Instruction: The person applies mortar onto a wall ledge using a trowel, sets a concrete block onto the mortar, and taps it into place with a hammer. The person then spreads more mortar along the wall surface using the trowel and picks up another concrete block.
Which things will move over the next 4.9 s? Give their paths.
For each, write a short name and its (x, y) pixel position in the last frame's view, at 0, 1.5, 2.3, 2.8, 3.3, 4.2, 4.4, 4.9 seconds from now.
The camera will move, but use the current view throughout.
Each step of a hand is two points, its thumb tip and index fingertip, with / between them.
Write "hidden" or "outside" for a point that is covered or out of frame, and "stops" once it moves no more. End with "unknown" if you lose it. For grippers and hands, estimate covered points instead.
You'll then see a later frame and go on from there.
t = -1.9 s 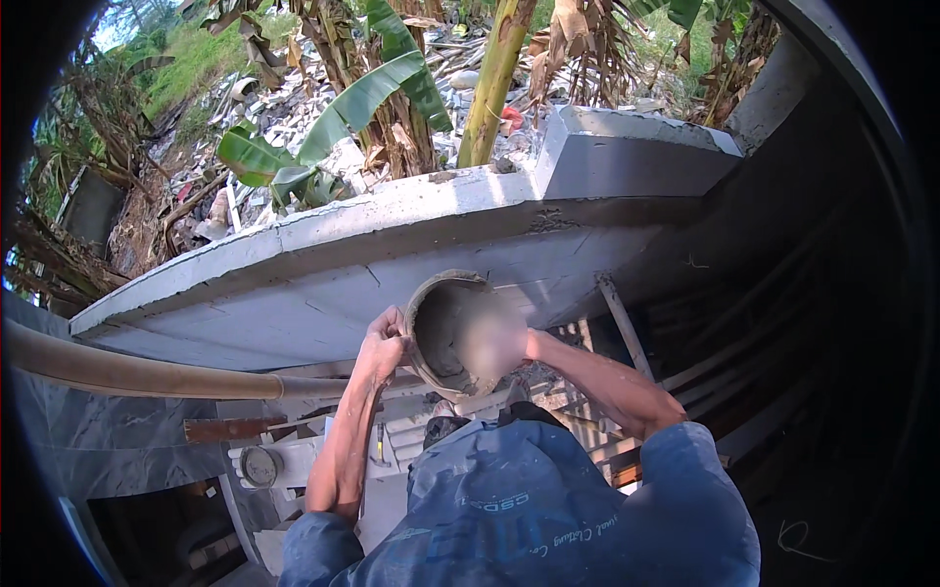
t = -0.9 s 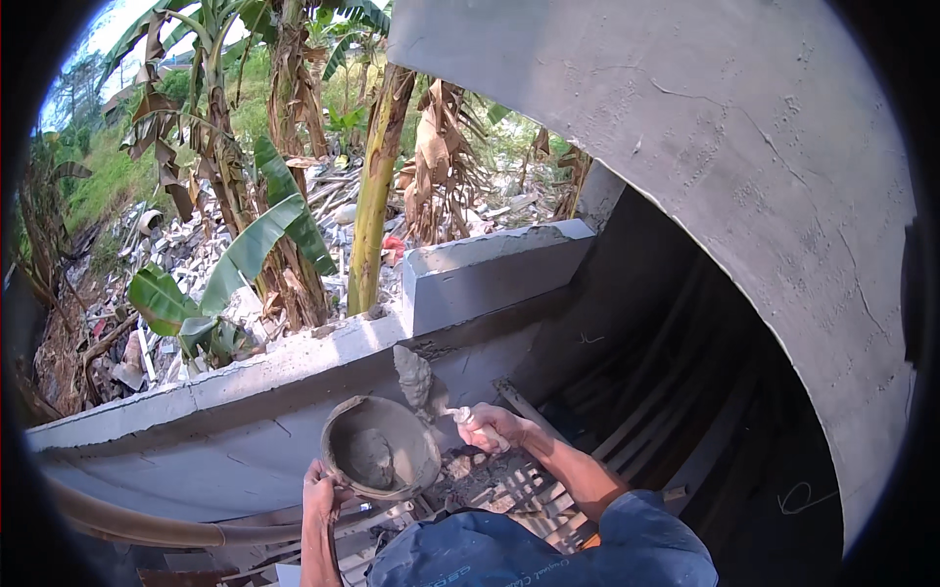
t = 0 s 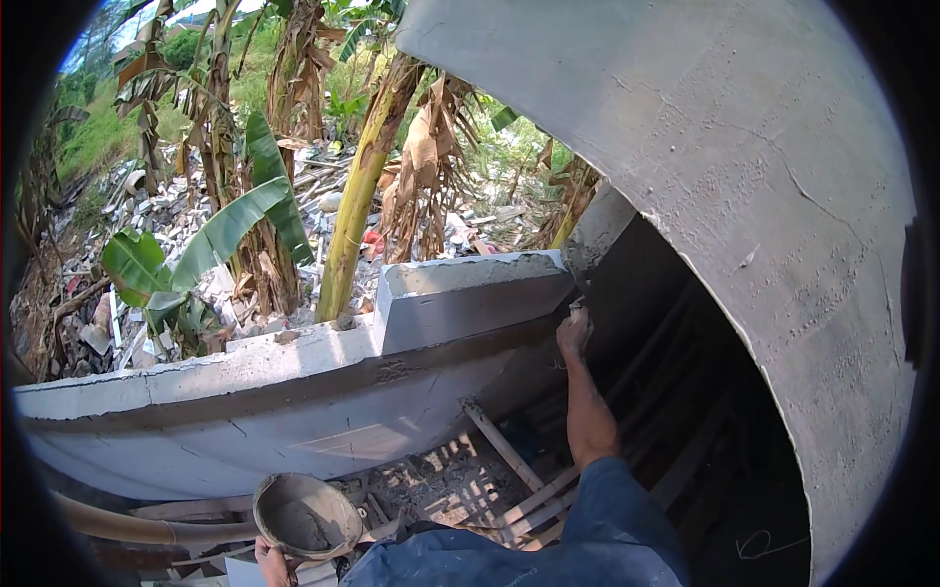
mortar bucket: (307, 517) (327, 495) (355, 448) (332, 486) (294, 514) (316, 513) (308, 522) (325, 523)
pointed masonry trowel: (579, 279) (351, 507) (443, 414) (602, 285) (598, 270) (627, 233) (616, 240) (651, 232)
left hand: (278, 547)/(272, 545) (295, 496)/(285, 490) (315, 485)/(303, 474) (294, 510)/(291, 510) (271, 545)/(263, 543) (296, 544)/(284, 540) (292, 557)/(281, 554) (304, 557)/(295, 553)
right hand: (569, 317)/(577, 306) (370, 511)/(360, 504) (455, 437)/(466, 431) (592, 307)/(592, 314) (591, 280)/(592, 291) (676, 242)/(665, 236) (646, 246)/(644, 233) (661, 241)/(664, 224)

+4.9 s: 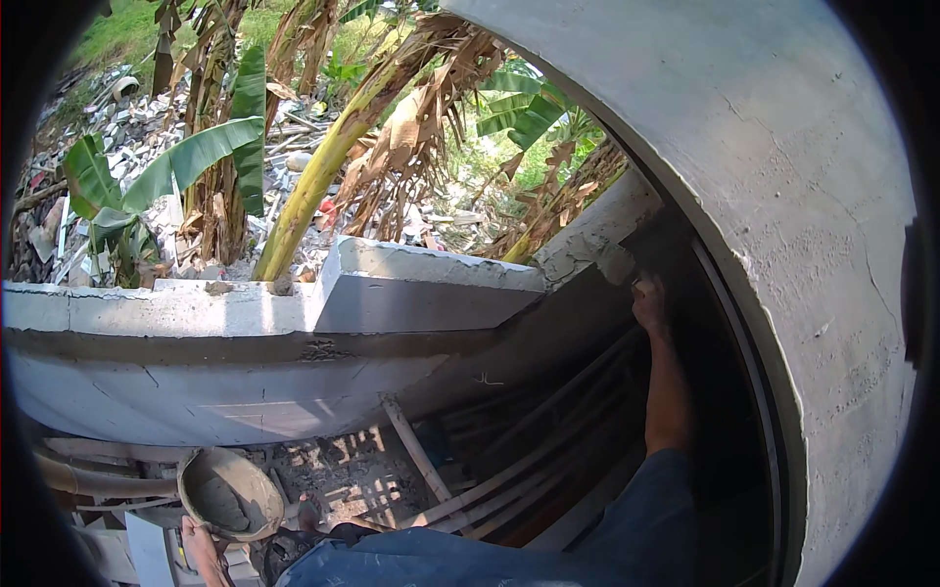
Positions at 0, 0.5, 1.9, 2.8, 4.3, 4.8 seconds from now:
mortar bucket: (231, 495) (231, 485) (235, 488) (246, 474) (218, 485) (225, 485)
pointed masonry trowel: (626, 274) (657, 297) (670, 342) (277, 477) (605, 291) (669, 326)
left hand: (206, 527)/(197, 521) (207, 514)/(200, 504) (213, 513)/(202, 508) (203, 480)/(196, 477) (189, 511)/(182, 508) (194, 512)/(191, 513)
right hand: (633, 286)/(641, 270) (656, 324)/(662, 321) (673, 351)/(665, 380) (302, 476)/(298, 466) (605, 293)/(602, 314) (661, 336)/(645, 352)

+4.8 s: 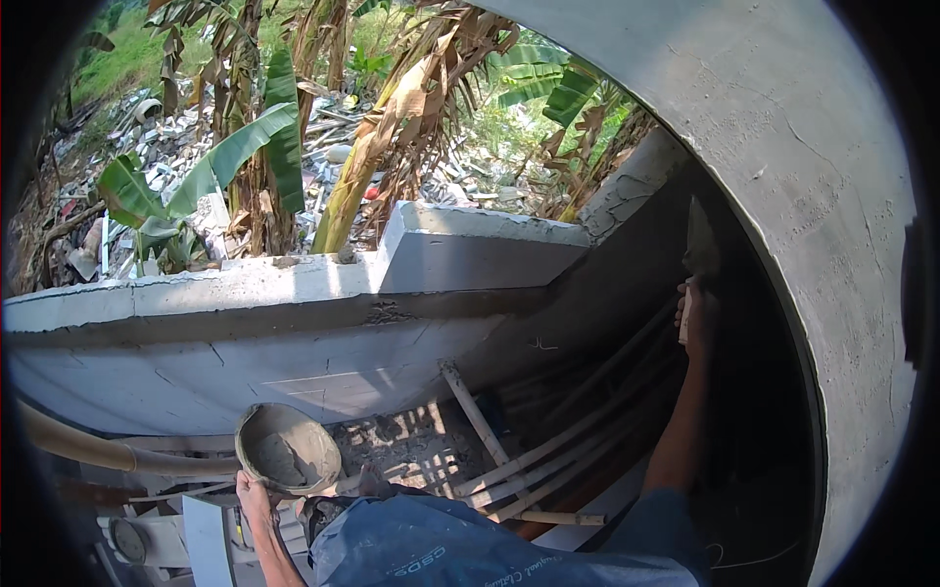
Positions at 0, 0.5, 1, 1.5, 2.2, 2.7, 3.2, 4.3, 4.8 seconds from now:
mortar bucket: (288, 451) (296, 459) (268, 495) (265, 511) (268, 542) stops
pointed masonry trowel: (698, 264) (387, 411) (280, 487) (267, 507) (274, 520) stops
white concrete block: (207, 542) (207, 542) (207, 542) (207, 542) (207, 542) (208, 552) (207, 545) (193, 541) (187, 554)
left hand: (256, 479)/(253, 480) (292, 483)/(285, 492) (278, 522)/(275, 528) (277, 536)/(272, 536) (304, 512)/(296, 512) (298, 488)/(290, 485) (293, 497)/(288, 498) (278, 493)/(277, 495) (283, 488)/(283, 471)
right hand: (692, 273)/(678, 290) (425, 424)/(424, 426) (292, 480)/(295, 471) (271, 508)/(275, 499) (261, 518)/(255, 507) (208, 503)/(216, 495) (213, 486)/(227, 495) (208, 525)/(191, 510) (246, 532)/(226, 497)

